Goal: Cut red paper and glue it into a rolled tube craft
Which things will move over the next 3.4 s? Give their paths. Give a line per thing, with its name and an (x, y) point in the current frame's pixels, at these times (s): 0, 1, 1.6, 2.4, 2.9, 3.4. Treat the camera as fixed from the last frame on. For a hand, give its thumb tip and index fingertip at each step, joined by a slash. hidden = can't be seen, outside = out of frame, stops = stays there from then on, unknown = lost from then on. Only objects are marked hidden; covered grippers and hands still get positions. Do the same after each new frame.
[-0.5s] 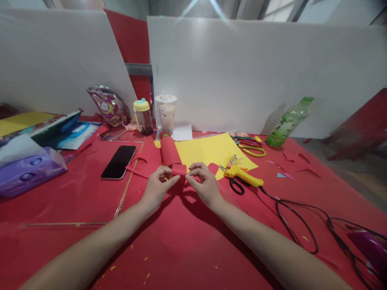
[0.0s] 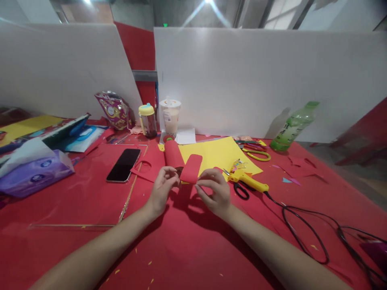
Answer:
small red paper piece: (191, 169) (177, 185) (179, 185) (191, 202) (182, 193) (181, 191)
yellow hot glue gun: (243, 176) (243, 176) (241, 172) (217, 171) (216, 182) (215, 185)
left hand: (176, 176)/(174, 173) (175, 182)/(172, 182) (179, 186)/(171, 181) (189, 198)/(185, 199) (181, 188)/(178, 188) (179, 190)/(178, 184)
right hand: (198, 185)/(195, 187) (222, 175)/(219, 173) (250, 183)/(246, 175) (202, 188)/(206, 182) (210, 198)/(203, 194) (217, 205)/(216, 203)

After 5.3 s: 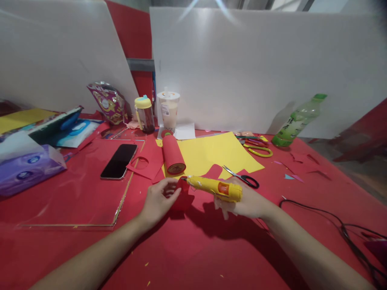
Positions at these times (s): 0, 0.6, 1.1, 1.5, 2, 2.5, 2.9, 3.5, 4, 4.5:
yellow hot glue gun: (218, 188) (218, 188) (220, 187) (221, 186) (221, 176) (231, 173) (236, 175) stops
right hand: (219, 206)/(214, 204) (220, 204)/(218, 207) (222, 203)/(224, 206) (226, 201)/(228, 208) (229, 188)/(224, 186) (235, 177)/(239, 174) (209, 183)/(208, 184) (190, 193)/(190, 199) (191, 190)/(192, 198) (191, 190)/(192, 198)

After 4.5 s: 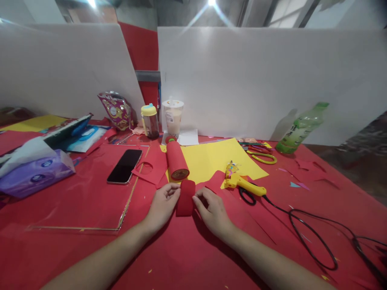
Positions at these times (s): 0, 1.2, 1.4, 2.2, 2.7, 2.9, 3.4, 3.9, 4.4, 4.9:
small red paper piece: (186, 197) (186, 199) (186, 199) (192, 204) (192, 206) (193, 206) (194, 207) (192, 212) (192, 213) (191, 220)
left hand: (184, 189)/(184, 190) (183, 190)/(185, 191) (184, 190)/(185, 191) (189, 192)/(190, 195) (188, 194)/(190, 197) (189, 195)/(190, 199) (190, 196)/(191, 201) (186, 194)/(183, 195) (184, 192)/(178, 190) (187, 198)/(179, 191)
right hand: (195, 196)/(196, 205) (196, 197)/(198, 204) (196, 196)/(198, 201) (198, 192)/(200, 199) (198, 194)/(200, 201) (197, 194)/(200, 200) (197, 195)/(201, 202) (196, 198)/(199, 206) (195, 199)/(198, 206) (193, 204)/(195, 211)

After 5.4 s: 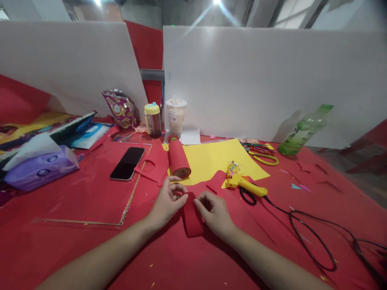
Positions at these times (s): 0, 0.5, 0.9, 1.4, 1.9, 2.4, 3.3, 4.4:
small red paper piece: (192, 215) (193, 214) (193, 212) (192, 198) (198, 186) (191, 186) (177, 178) (164, 172)
left hand: (187, 195)/(178, 182) (184, 193)/(177, 181) (185, 193)/(179, 184) (189, 195)/(188, 197) (186, 193)/(184, 189) (180, 187)/(179, 183) (169, 175)/(167, 163) (165, 175)/(163, 169)
right hand: (195, 200)/(198, 207) (196, 200)/(198, 207) (196, 198)/(199, 206) (199, 192)/(202, 197) (202, 187)/(202, 189) (203, 188)/(206, 183) (202, 195)/(200, 196) (227, 175)/(218, 170)

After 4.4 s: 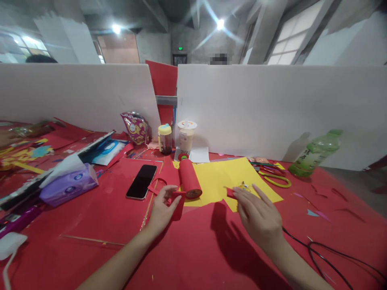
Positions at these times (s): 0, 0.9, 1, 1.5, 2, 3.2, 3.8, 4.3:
small red paper piece: (178, 193) (184, 204) (185, 203) (185, 241) (183, 217) (191, 185) (197, 190) (195, 186)
yellow hot glue gun: (245, 188) (245, 188) (245, 188) (245, 188) (245, 188) (251, 177) (251, 198) (251, 198)
bottle wrapped in red paper: (189, 178) (188, 178) (189, 178) (200, 214) (201, 220) stops
left hand: (179, 196)/(176, 190) (188, 189)/(191, 188) (189, 189)/(192, 187) (192, 219)/(193, 213) (188, 200)/(188, 197) (186, 183)/(187, 182) (188, 189)/(191, 191) (191, 185)/(192, 190)
right hand: (240, 202)/(231, 196) (193, 181)/(195, 175) (193, 182)/(195, 176) (205, 230)/(203, 205) (226, 209)/(223, 202) (253, 193)/(244, 187) (246, 215)/(243, 216) (244, 215)/(247, 219)

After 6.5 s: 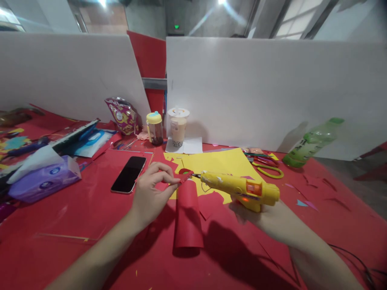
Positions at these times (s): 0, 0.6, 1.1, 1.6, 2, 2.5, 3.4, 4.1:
small red paper piece: (183, 178) (176, 172) (159, 201) (164, 217) (171, 217) (164, 191) (169, 189) (171, 191)
yellow hot glue gun: (243, 189) (226, 182) (230, 196) stops
bottle wrapped in red paper: (188, 215) (188, 215) (188, 215) (185, 213) (195, 206) (202, 206) (194, 215) (194, 216)
left hand: (177, 178)/(176, 187) (171, 174)/(168, 181) (159, 203)/(156, 199) (169, 216)/(166, 208) (174, 214)/(168, 207) (176, 190)/(174, 190) (179, 190)/(175, 193) (180, 192)/(178, 194)
right hand: (232, 203)/(229, 204) (228, 188)/(233, 184) (205, 198)/(207, 193) (186, 204)/(193, 190) (197, 196)/(195, 185) (206, 187)/(195, 192) (196, 196)/(191, 192) (196, 196)/(191, 193)

